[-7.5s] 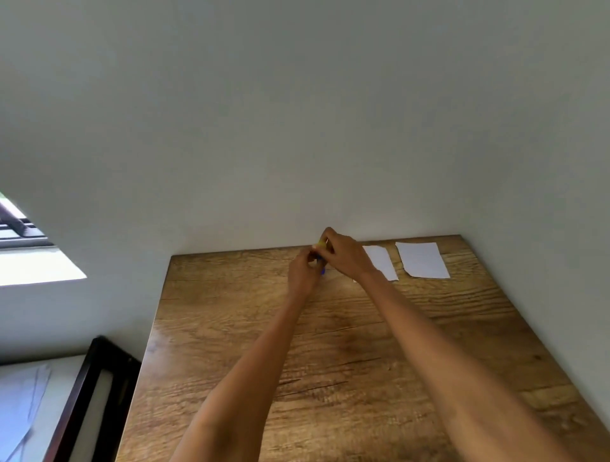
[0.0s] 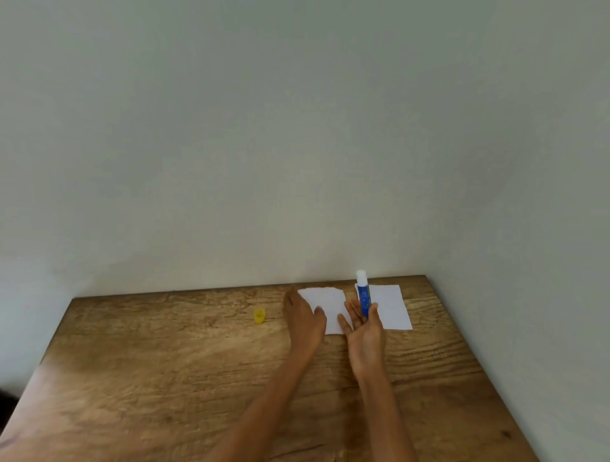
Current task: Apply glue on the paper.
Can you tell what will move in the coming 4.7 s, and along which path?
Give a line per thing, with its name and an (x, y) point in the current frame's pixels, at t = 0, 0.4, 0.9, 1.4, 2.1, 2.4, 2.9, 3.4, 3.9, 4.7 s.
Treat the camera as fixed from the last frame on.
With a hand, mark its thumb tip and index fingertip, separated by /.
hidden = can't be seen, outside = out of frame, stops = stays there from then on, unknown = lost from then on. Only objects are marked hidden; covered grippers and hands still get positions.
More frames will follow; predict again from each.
blue glue stick: (363, 293) (362, 299) (293, 367) (287, 372) (235, 360) (235, 361) (247, 357) (289, 345) (293, 340) (264, 329)
white paper with torn edges: (326, 310) (325, 309) (263, 401) (258, 411) (253, 408) (253, 411) (256, 409) (261, 407) (259, 402) (257, 384)
left hand: (316, 307)/(292, 287) (316, 307)/(303, 287) (254, 403)/(225, 371) (232, 427)/(227, 390) (244, 433)/(232, 401) (242, 428)/(232, 393) (243, 429)/(231, 394) (242, 427)/(231, 388) (243, 431)/(234, 403) (262, 431)/(265, 380)
right hand: (371, 303)/(356, 297) (373, 309)/(357, 301) (312, 376)/(303, 375) (287, 371)/(293, 365) (221, 363)/(239, 354) (221, 364)/(239, 351) (236, 360)/(251, 344) (282, 345)/(294, 336) (288, 337)/(297, 330) (256, 328)/(268, 325)

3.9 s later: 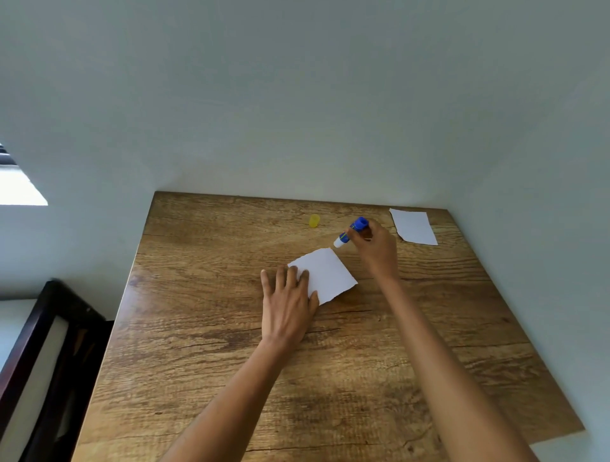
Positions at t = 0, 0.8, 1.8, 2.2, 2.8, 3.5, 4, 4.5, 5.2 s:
blue glue stick: (351, 232) (325, 225) (338, 232) (362, 237) (357, 235) (354, 253) (366, 256) (365, 249) (352, 245)
white paper with torn edges: (323, 275) (322, 262) stops
left hand: (313, 292)/(301, 277) (331, 290)/(326, 262) (328, 290)/(324, 263) (329, 289)/(324, 262) (340, 285)/(336, 259) (332, 281)/(336, 258) (334, 277)/(333, 250) (329, 290)/(334, 266) (328, 288)/(327, 264)
right hand: (348, 229)/(353, 227) (320, 222)/(327, 224) (333, 227)/(342, 226) (357, 232)/(365, 234) (351, 230)/(359, 231) (345, 251)/(355, 251) (361, 249)/(367, 255) (357, 244)/(365, 252) (347, 243)/(358, 244)

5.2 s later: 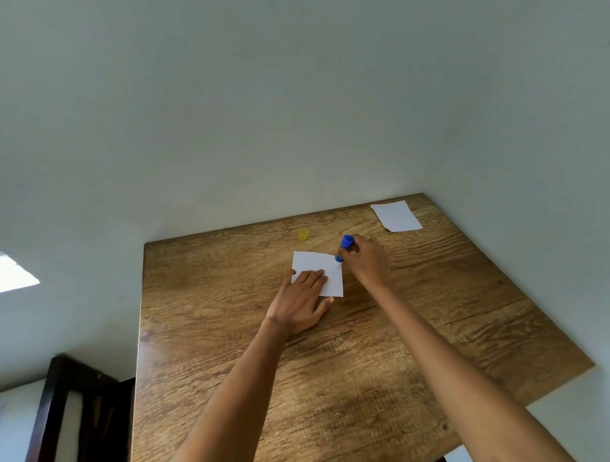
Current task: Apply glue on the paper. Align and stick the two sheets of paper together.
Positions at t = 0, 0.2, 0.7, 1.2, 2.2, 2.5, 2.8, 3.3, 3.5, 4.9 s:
blue glue stick: (344, 249) (345, 258) (350, 274) (353, 272) (341, 217) stops
white paper with torn edges: (318, 271) (318, 272) (318, 272) (318, 273) (313, 284) stops
white paper with printed back: (396, 216) (396, 216) (396, 216) (396, 216) (396, 216) (396, 216) (396, 216) (395, 215) (396, 218) (325, 262)
left hand: (332, 295)/(325, 273) (330, 294)/(325, 272) (329, 296)/(324, 273) (329, 296)/(325, 273) (344, 228)/(342, 213) (349, 228)/(342, 215) (358, 236)/(353, 221) (388, 218)/(375, 216) (387, 215)/(383, 215) (300, 270)/(299, 258)
right hand: (338, 248)/(349, 247) (338, 256)/(349, 253) (342, 271)/(354, 270) (343, 269)/(354, 273) (338, 223)/(339, 218) (339, 223)/(341, 217) (360, 232)/(366, 214) (411, 220)/(421, 213) (411, 220)/(419, 215) (347, 263)/(348, 265)

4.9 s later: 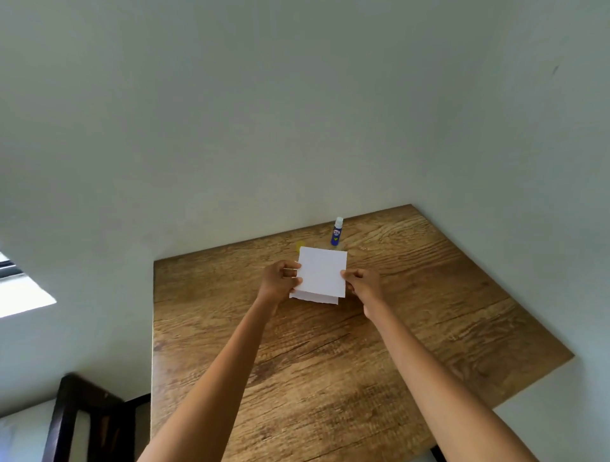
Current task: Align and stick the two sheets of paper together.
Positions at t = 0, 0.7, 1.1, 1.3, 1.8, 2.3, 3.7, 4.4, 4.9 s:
white paper with printed back: (321, 271) (315, 277) (315, 279) (315, 279) (313, 279) (344, 260) (309, 277) stops
left hand: (299, 280)/(297, 268) (290, 292)/(290, 275) (290, 292)/(291, 274) (289, 290)/(290, 274) (286, 293)/(292, 288) (285, 281)/(288, 273) (295, 289)/(287, 275) (298, 292)/(285, 275) (298, 292)/(286, 266)
right hand: (342, 271)/(343, 273) (337, 276)/(337, 278) (335, 277)/(337, 279) (335, 277)/(338, 278) (332, 275)/(334, 278) (358, 266)/(354, 266) (332, 267)/(334, 268) stops

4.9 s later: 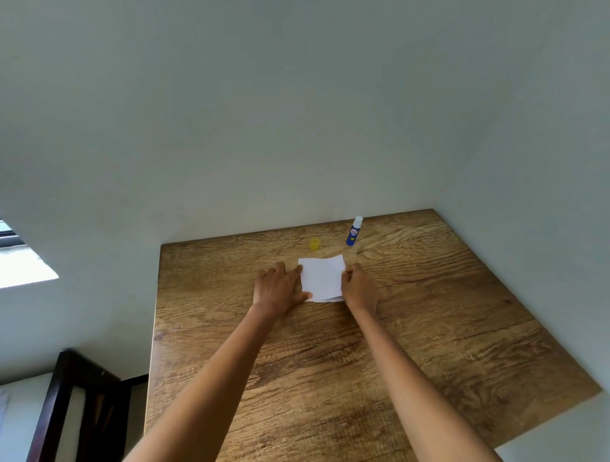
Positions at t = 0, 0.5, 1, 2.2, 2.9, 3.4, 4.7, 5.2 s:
white paper with printed back: (322, 278) (324, 279) (324, 274) (325, 269) (303, 242) (285, 238) (333, 269) (329, 279)
left hand: (309, 292)/(298, 263) (310, 293)/(298, 262) (309, 284)/(306, 263) (321, 270)/(322, 270) (288, 253)/(286, 250) (264, 246)/(264, 246) (308, 272)/(303, 270) (306, 281)/(293, 268)
right hand: (346, 270)/(348, 270) (343, 272)/(349, 274) (343, 282)/(351, 269) (346, 283)/(345, 276) (342, 286)/(336, 277) (337, 291)/(340, 289) (353, 270)/(351, 272) (347, 278)/(350, 278)

